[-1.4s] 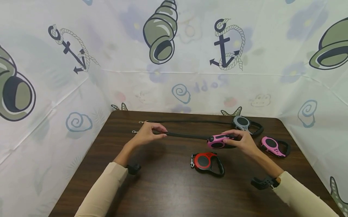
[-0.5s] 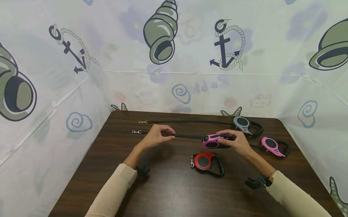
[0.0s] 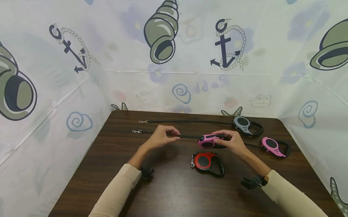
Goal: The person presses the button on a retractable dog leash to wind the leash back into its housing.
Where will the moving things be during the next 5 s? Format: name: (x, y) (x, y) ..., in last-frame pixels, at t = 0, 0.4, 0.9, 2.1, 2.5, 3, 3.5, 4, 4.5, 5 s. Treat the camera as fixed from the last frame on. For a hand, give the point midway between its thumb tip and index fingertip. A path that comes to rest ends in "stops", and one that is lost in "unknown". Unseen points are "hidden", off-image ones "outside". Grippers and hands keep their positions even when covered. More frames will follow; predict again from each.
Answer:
left hand: (175, 137) (180, 139) (186, 140) (188, 139) (188, 139) (188, 138) (185, 135) (175, 133) (166, 134) (156, 133)
right hand: (209, 137) (206, 138) (203, 138) (203, 136) (203, 136) (204, 136) (209, 136) (217, 138) (227, 142) (240, 145)

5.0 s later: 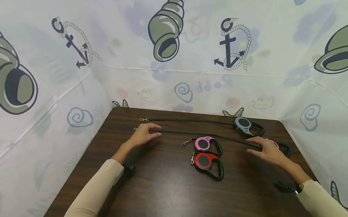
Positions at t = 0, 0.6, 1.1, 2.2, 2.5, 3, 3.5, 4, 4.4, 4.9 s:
left hand: (157, 131) (144, 130) (139, 129) (142, 129) (141, 130) (140, 130) (140, 130) (140, 129) (140, 127) (140, 124)
right hand: (242, 145) (256, 148) (265, 150) (271, 154) (270, 154) (270, 154) (270, 153) (271, 152) (271, 150) (273, 142)

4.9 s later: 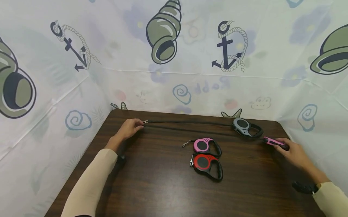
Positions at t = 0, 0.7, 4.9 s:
left hand: (139, 126) (134, 128) (125, 132)

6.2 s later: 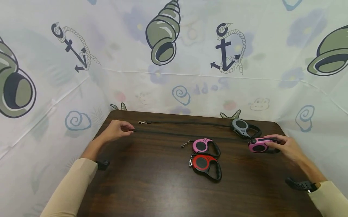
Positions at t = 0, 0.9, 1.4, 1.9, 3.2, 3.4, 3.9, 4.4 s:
pink retractable dog leash: (263, 145) (257, 147) (253, 147) (248, 146) (236, 145) (232, 146) (227, 145) (221, 144)
left hand: (129, 131) (133, 133) (137, 133) (142, 134) (153, 135) (156, 136) (161, 137) (166, 138)
right hand: (261, 140) (255, 141) (250, 141) (245, 141) (233, 140) (230, 141) (224, 140) (217, 140)

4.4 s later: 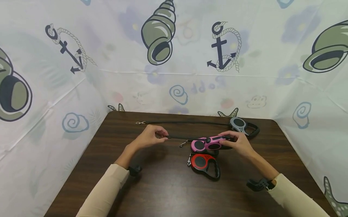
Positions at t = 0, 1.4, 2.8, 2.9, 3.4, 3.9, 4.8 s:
pink retractable dog leash: (218, 143) (199, 141) (178, 141) (175, 141) (165, 144) stops
left hand: (163, 138) (176, 139) (159, 138) (156, 139) (147, 141) stops
right hand: (215, 138) (195, 137) (176, 134) (173, 134) (162, 137) (161, 137) (164, 137)

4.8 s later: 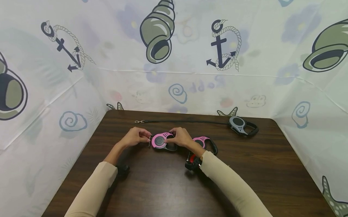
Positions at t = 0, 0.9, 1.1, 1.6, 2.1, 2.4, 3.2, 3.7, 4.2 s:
left hand: (146, 139) (144, 136) (143, 133) (142, 128) (141, 126) (141, 125) (141, 122) stops
right hand: (163, 137) (165, 136) (169, 135) (182, 133) (198, 133) (210, 133) (234, 131) stops

